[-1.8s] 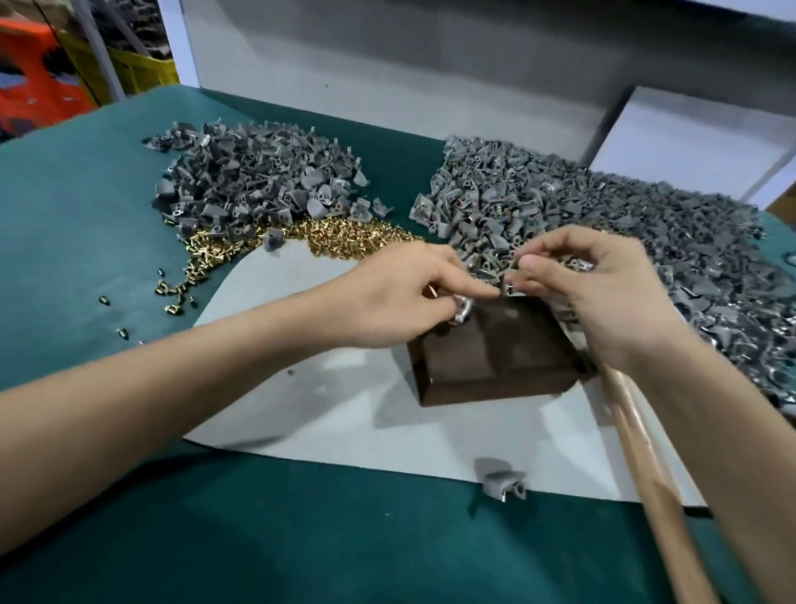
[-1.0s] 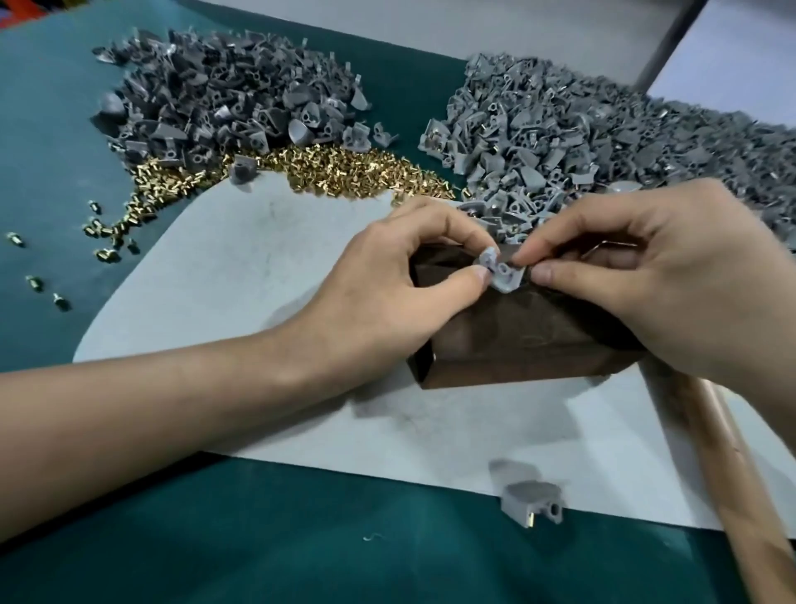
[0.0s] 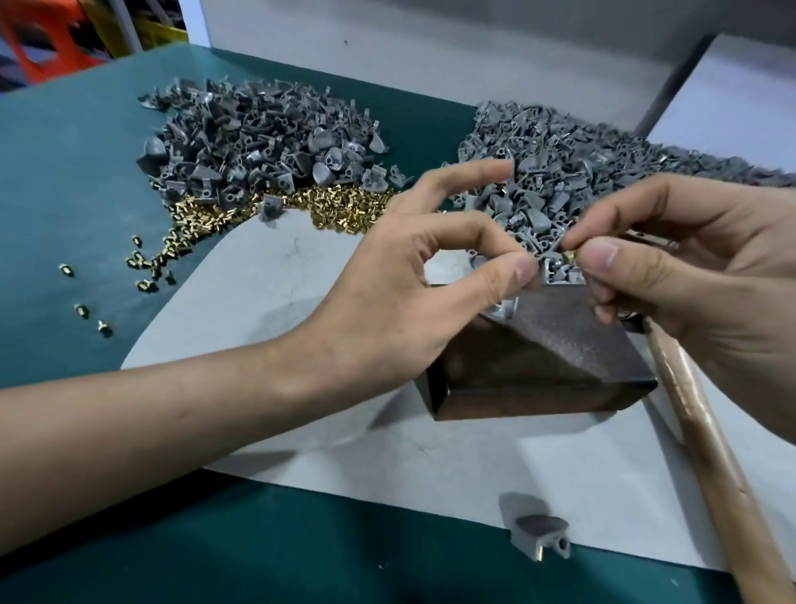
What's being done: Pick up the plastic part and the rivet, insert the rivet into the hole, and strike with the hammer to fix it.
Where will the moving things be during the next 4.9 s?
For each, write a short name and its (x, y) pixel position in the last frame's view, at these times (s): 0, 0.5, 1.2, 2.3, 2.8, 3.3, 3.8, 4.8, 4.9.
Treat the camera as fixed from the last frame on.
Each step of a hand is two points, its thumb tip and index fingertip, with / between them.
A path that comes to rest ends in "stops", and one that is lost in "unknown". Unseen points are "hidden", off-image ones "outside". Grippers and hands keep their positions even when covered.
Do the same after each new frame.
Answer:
grey plastic part: (501, 306) (501, 306) (499, 303) (513, 339) stops
brass rivet: (570, 257) (590, 238) hidden (513, 328) stops
left hand: (529, 265)/(528, 284) (446, 181)/(451, 218) (483, 302)/(489, 294) (498, 310)/(490, 322) (502, 313)/(492, 329) (504, 313)/(491, 328) (504, 315)/(492, 328) stops
right hand: (589, 256)/(561, 247) (616, 211)/(576, 239) (500, 301)/(501, 303) (522, 346)/(505, 321) (527, 347)/(504, 327) (522, 348)/(502, 327) (493, 372)/(498, 330) (507, 329)/(500, 330) (507, 340)/(502, 333)

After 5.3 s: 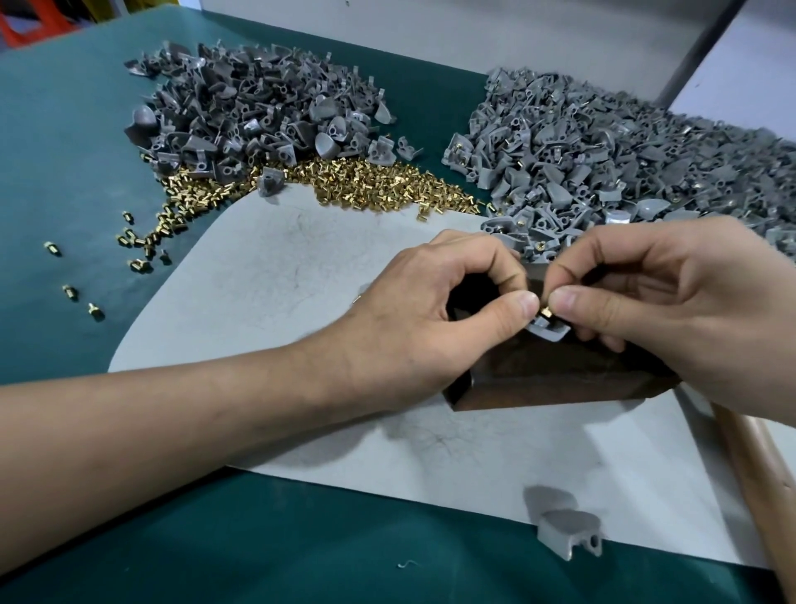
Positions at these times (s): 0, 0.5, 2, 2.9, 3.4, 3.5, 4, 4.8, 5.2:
right hand: (542, 314)/(531, 313) (547, 326)/(534, 318) (548, 320)/(532, 312) (557, 310)/(535, 309) (552, 315)/(533, 310) (556, 318)/(532, 311) (564, 324)/(532, 315) (525, 324)/(523, 313) (534, 343)/(536, 322)

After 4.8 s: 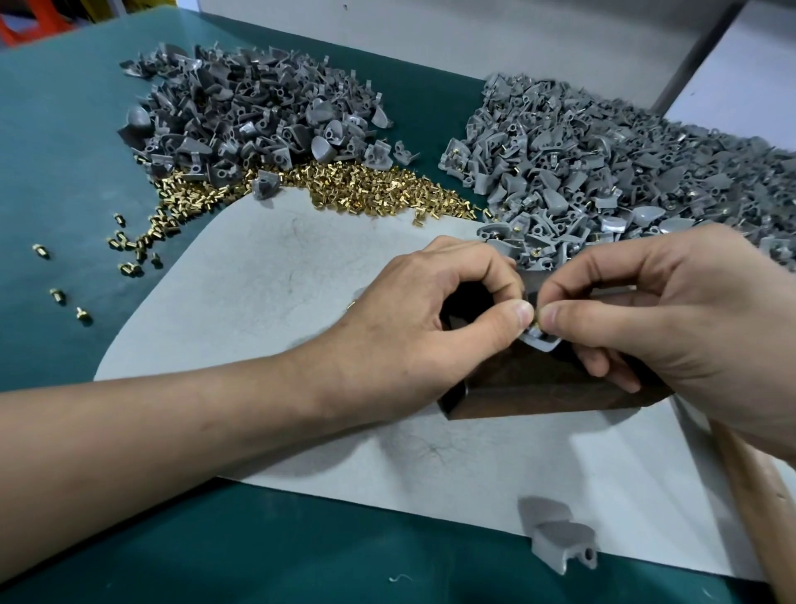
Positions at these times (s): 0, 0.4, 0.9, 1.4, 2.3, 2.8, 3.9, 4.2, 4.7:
right hand: (520, 333)/(518, 322) (529, 353)/(531, 331) (545, 343)/(532, 332) (552, 350)/(529, 337) (554, 329)/(537, 335) (556, 334)/(538, 331) (550, 341)/(539, 336) (522, 356)/(535, 338) (561, 332)/(538, 340)

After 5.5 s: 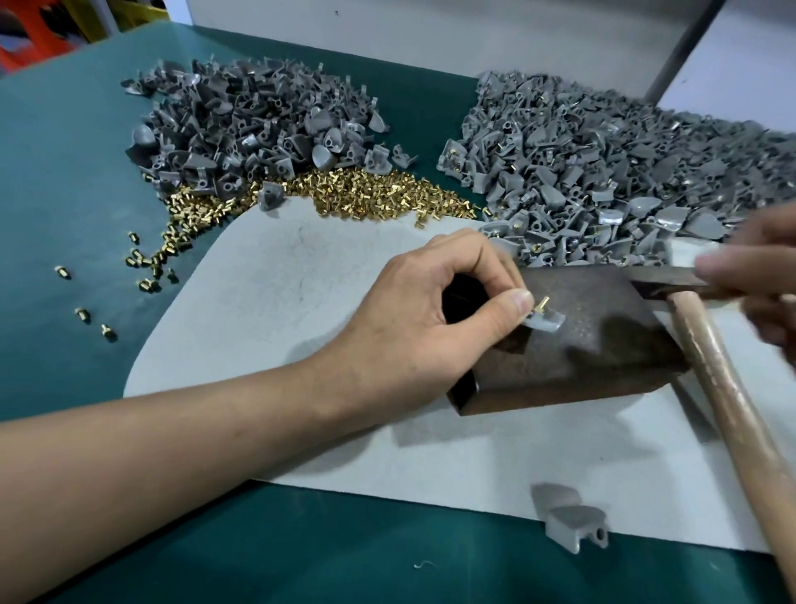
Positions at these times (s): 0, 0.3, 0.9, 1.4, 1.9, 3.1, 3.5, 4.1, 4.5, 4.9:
wooden-handled hammer: (736, 413) (736, 413) outside outside outside (762, 379) (785, 366) outside outside (750, 376)
left hand: (531, 301)/(513, 316) (524, 307)/(512, 313) (524, 318)/(517, 311) (525, 315)/(519, 313) (529, 317)/(524, 315) (535, 311)/(522, 317) unknown
right hand: (764, 346)/(732, 344) (707, 463)/(729, 399) (793, 380)/(754, 243) (789, 463)/(730, 233) (743, 444)/(737, 227) (706, 295)/(659, 269) unknown

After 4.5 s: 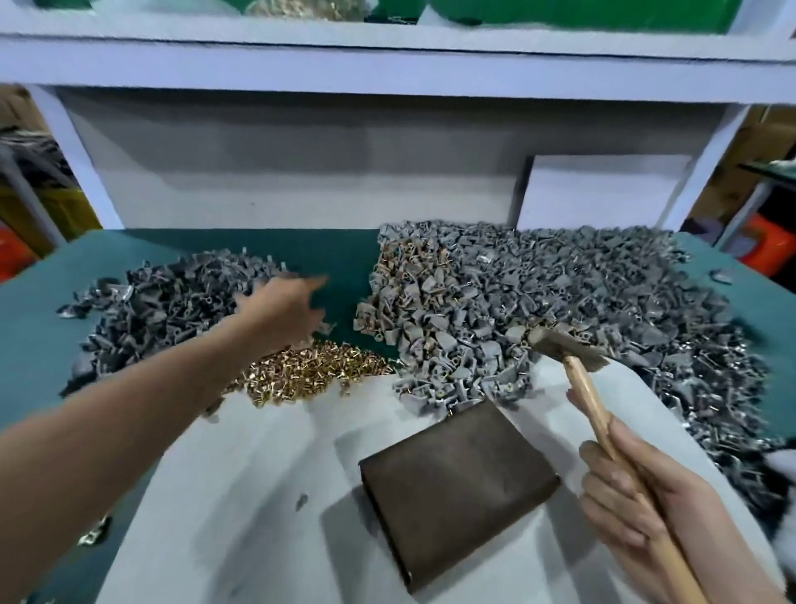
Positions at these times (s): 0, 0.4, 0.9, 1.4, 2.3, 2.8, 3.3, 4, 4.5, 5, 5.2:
wooden-handled hammer: (624, 467) (609, 484) (604, 494) outside stops
grey plastic part: hidden hidden hidden hidden (436, 489) (465, 479) (485, 506) outside outside (429, 503) (425, 539)
brass rivet: hidden hidden hidden hidden hidden hidden hidden hidden (517, 438) (483, 483) (487, 483)
left hand: (325, 307)/(331, 281) (302, 304)/(292, 309) (326, 379)/(322, 374) (324, 379)/(329, 359) (462, 490)/(460, 460) (460, 479)/(489, 439) (445, 462)/(459, 432) (503, 536)/(509, 531) outside/(584, 591) (421, 504)/(444, 505) (401, 500)/(429, 503)
right hand: (614, 420)/(550, 385) (579, 441)/(582, 393) (556, 465)/(546, 430) (580, 436)/(572, 414) (489, 467)/(487, 471) (492, 481)/(474, 475) (474, 470)/(451, 439) (475, 504)/(460, 500) (511, 427)/(501, 424) (480, 485)/(474, 490) (483, 479)/(473, 489)

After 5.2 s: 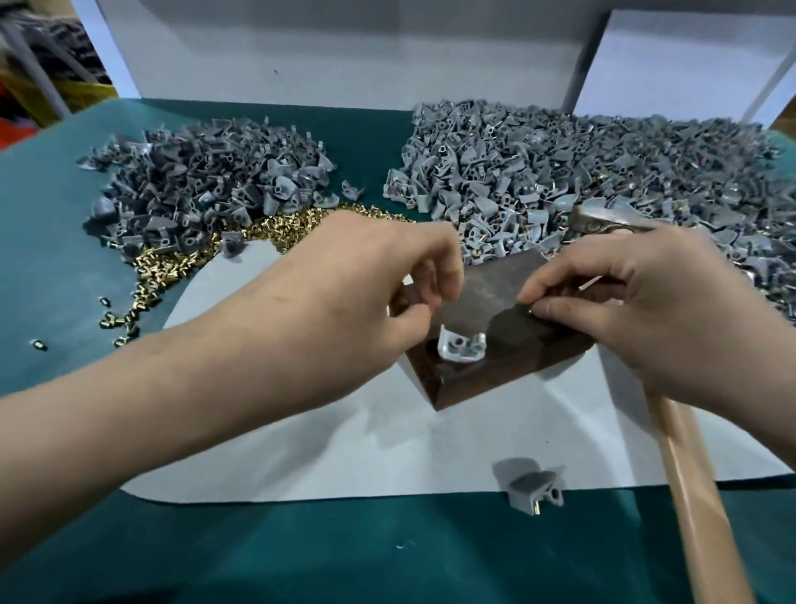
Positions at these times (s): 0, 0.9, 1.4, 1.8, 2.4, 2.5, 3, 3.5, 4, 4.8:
grey plastic part: (461, 346) (461, 346) (455, 329) (453, 319) (447, 315) (445, 316) stops
brass rivet: (531, 310) (515, 319) (485, 314) (463, 311) (456, 317) (451, 323) (450, 312) stops
left hand: (437, 310)/(469, 309) (437, 285)/(446, 258) (472, 333)/(441, 323) (451, 313)/(454, 315) (447, 287)/(449, 304) (443, 287)/(445, 304) (441, 286)/(430, 312) (443, 286)/(429, 315) stops
right hand: (524, 312)/(516, 311) (515, 306)/(515, 318) (440, 301)/(450, 315) (463, 306)/(466, 310) (453, 319)/(460, 325) (450, 323)/(456, 327) (441, 317)/(457, 322) (437, 315)/(451, 324) (442, 317)/(449, 325) (445, 318)/(448, 323)

